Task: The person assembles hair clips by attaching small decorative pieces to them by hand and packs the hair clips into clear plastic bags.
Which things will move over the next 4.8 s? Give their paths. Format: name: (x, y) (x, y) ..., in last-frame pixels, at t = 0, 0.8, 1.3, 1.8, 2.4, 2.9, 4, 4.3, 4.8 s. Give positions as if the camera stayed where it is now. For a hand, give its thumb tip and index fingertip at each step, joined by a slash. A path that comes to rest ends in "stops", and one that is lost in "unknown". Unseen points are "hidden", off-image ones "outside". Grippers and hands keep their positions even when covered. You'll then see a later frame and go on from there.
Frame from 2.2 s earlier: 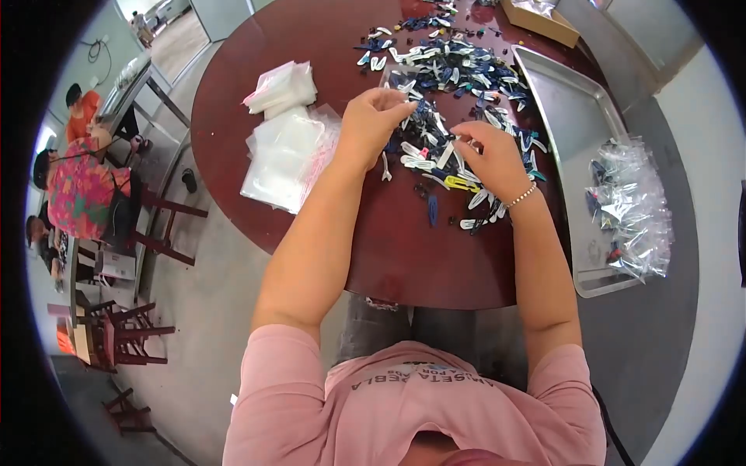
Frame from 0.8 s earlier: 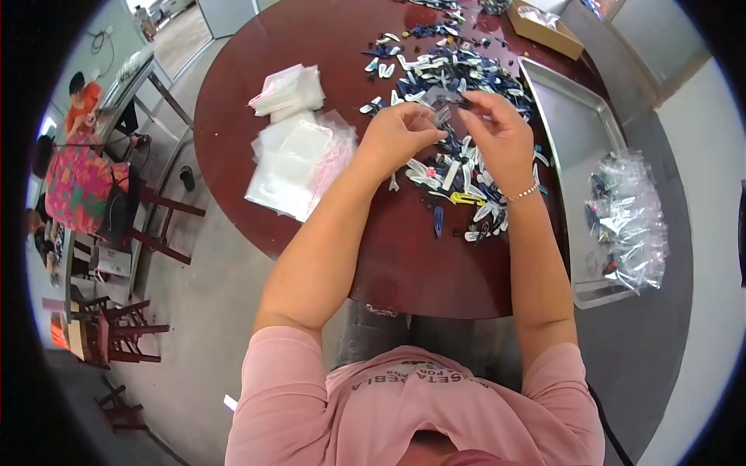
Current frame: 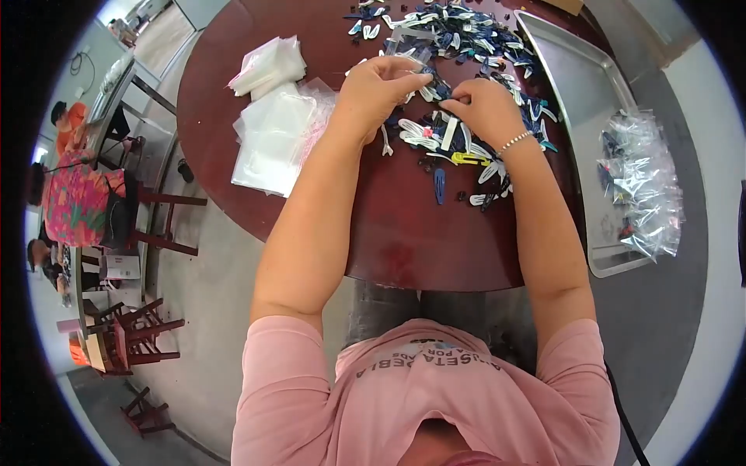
small clear plastic bag: (409, 54) (420, 50) (433, 49) (467, 72) (466, 60) (509, 62) (663, 228) stops
left hand: (428, 79)/(417, 70) (419, 77)/(410, 70) (425, 80)/(414, 73) (448, 110)/(442, 91) (449, 97)/(445, 85) (433, 76)/(429, 81) (452, 94)/(451, 90) (442, 151)/(436, 139) (321, 205)/(314, 182)
right hand: (451, 103)/(457, 99) (433, 114)/(437, 114) (444, 100)/(442, 93) (477, 56)/(480, 49) (467, 65)/(458, 43) (496, 59)/(493, 61) (614, 181)/(620, 164) (472, 120)/(472, 98) (476, 124)/(473, 111)

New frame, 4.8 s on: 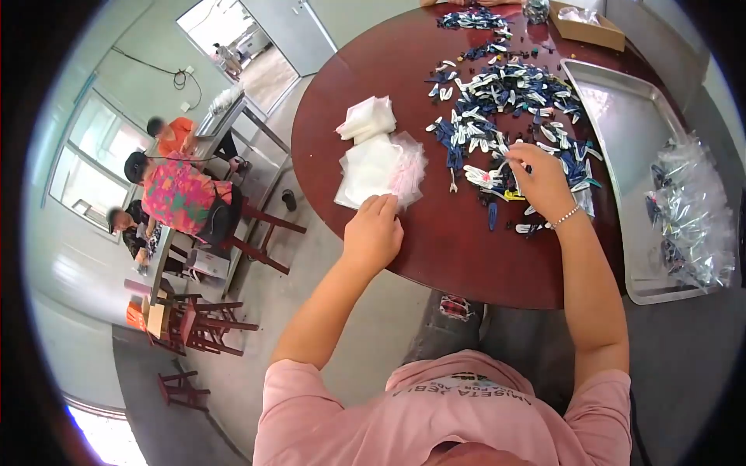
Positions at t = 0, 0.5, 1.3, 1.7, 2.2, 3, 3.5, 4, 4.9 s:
small clear plastic bag: hidden hidden hidden (378, 173) (396, 180) (484, 162) (519, 132) (505, 136) (499, 158)
left hand: (399, 221)/(395, 203) (380, 218)/(389, 197) (397, 188)/(397, 185) (392, 190)/(388, 189) (400, 196)/(390, 197) (405, 181)/(391, 163) (513, 143)/(516, 150) (498, 145)/(502, 142) (497, 177)/(512, 150)
right hand: (516, 162)/(513, 153) (519, 163)/(516, 157) (515, 166)/(512, 161) (507, 170)/(505, 164) (422, 187)/(414, 173) (511, 134)/(503, 131) (547, 111)/(546, 99) (508, 144)/(508, 133) (498, 169)/(495, 159)

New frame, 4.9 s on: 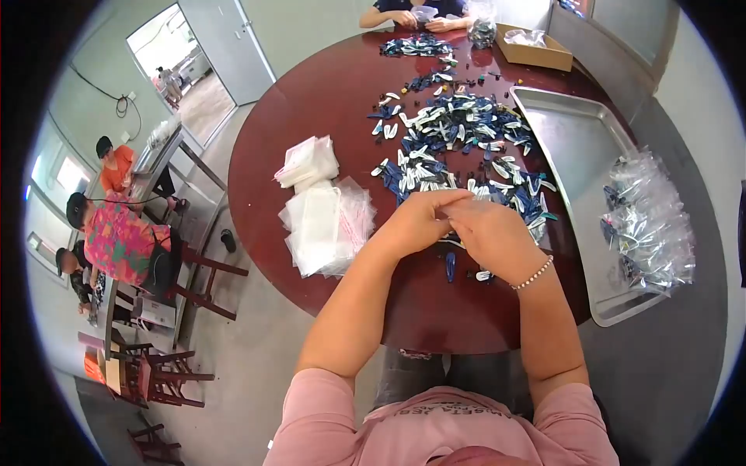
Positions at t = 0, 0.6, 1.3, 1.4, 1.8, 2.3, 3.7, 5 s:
small clear plastic bag: (457, 210) (455, 208) (455, 208) (454, 208) (454, 212) (449, 206) (424, 168) (430, 164)
left hand: (455, 228)/(469, 197) (453, 224)/(462, 190) (456, 230)/(465, 196) (459, 229)/(467, 194) (456, 238)/(468, 202) (452, 226)/(462, 200) (434, 193)/(429, 174) (439, 193)/(435, 175)
right hand: (459, 224)/(453, 212) (455, 225)/(444, 212) (451, 225)/(446, 214) (448, 229)/(444, 219) (441, 238)/(446, 228) (440, 231)/(442, 221) (441, 254)/(435, 248) (473, 282)/(472, 272)

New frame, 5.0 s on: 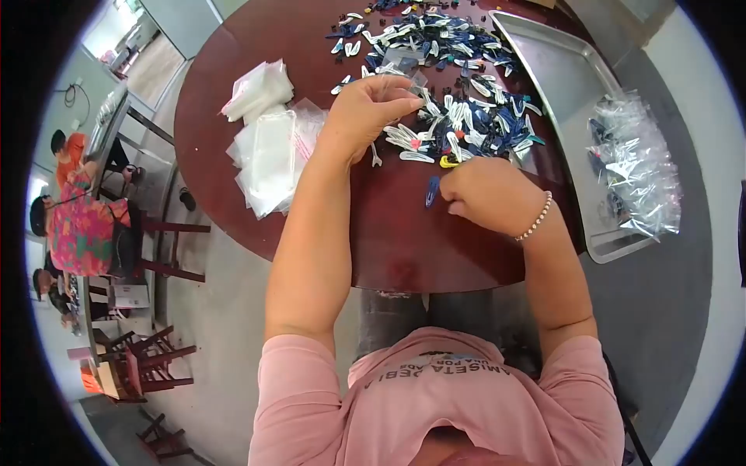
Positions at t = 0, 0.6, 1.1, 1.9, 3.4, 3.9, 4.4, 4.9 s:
small clear plastic bag: (403, 72) (412, 75) (426, 86) (416, 82) (437, 96) (432, 106) (607, 149) (640, 206)
left hand: (416, 104)/(409, 86) (421, 109)/(416, 92) (430, 128)/(430, 100) (426, 114)/(421, 96) (443, 138)/(444, 109) (438, 107)/(453, 114) (436, 105)/(440, 106) (444, 114)/(444, 112)
right hand: (459, 208)/(458, 196) (449, 163)/(451, 152) (457, 88)/(458, 71) (467, 162)/(484, 158) (468, 94)/(466, 84) (453, 117)/(444, 99) (624, 150)/(623, 148) (653, 205)/(665, 195)

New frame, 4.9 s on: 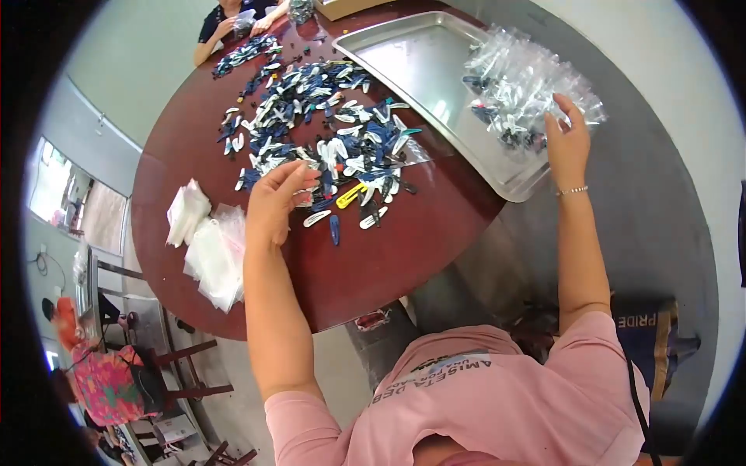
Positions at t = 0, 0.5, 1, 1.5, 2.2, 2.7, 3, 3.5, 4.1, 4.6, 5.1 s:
small clear plastic bag: hidden hidden hidden hidden hidden (229, 274) (235, 271) (234, 207) (309, 161) (304, 161) (304, 167)
left hand: (303, 167)/(308, 164) (288, 166)/(293, 164) (284, 169)/(286, 168) (255, 215)/(243, 209) (209, 273)/(201, 258) (232, 288)/(226, 278) (233, 283)/(231, 279) (231, 218)/(235, 216) (302, 163)/(302, 160) (297, 171)/(296, 169) (295, 177)/(293, 178)
right hand: (549, 114)/(556, 96) (341, 253)/(309, 216) (312, 178)/(303, 171) (317, 184)/(317, 174) (321, 185)/(321, 176) (322, 185)/(321, 176) (322, 185)/(322, 177) (306, 180)/(295, 162) (320, 156)/(312, 139) (313, 150)/(311, 145) (314, 156)/(307, 144)

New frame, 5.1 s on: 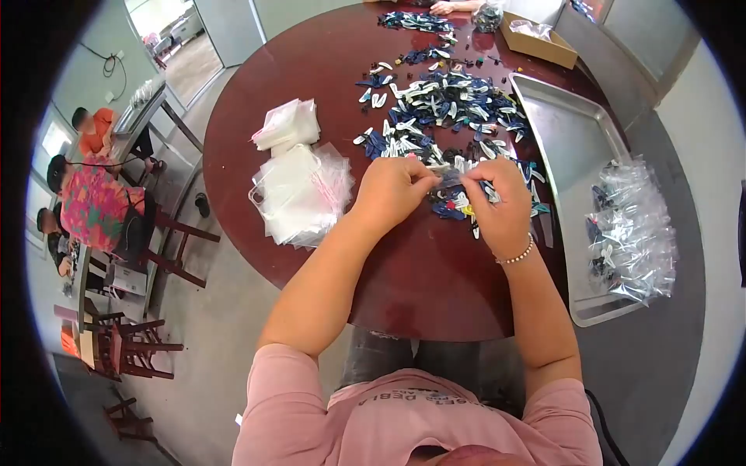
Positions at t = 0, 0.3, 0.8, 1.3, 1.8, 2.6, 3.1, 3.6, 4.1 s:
small clear plastic bag: (450, 182) (460, 167) (465, 178) (452, 193) (455, 199) (387, 123) (369, 115) (372, 111) (406, 137)
left hand: (432, 181)/(427, 179) (435, 183)/(431, 181) (436, 193)/(447, 181) (418, 192)/(439, 179) (434, 223)/(462, 183) (406, 151)/(397, 134) (389, 137)/(379, 124) (384, 134)/(376, 123) (413, 162)/(403, 148)
right hand: (469, 182)/(474, 169) (482, 177)/(490, 162) (452, 196)/(456, 186) (449, 207)/(442, 197) (440, 230)/(431, 214) (500, 188)/(514, 180) (449, 174)/(447, 155) (397, 174)/(387, 166) (437, 132)/(438, 118)

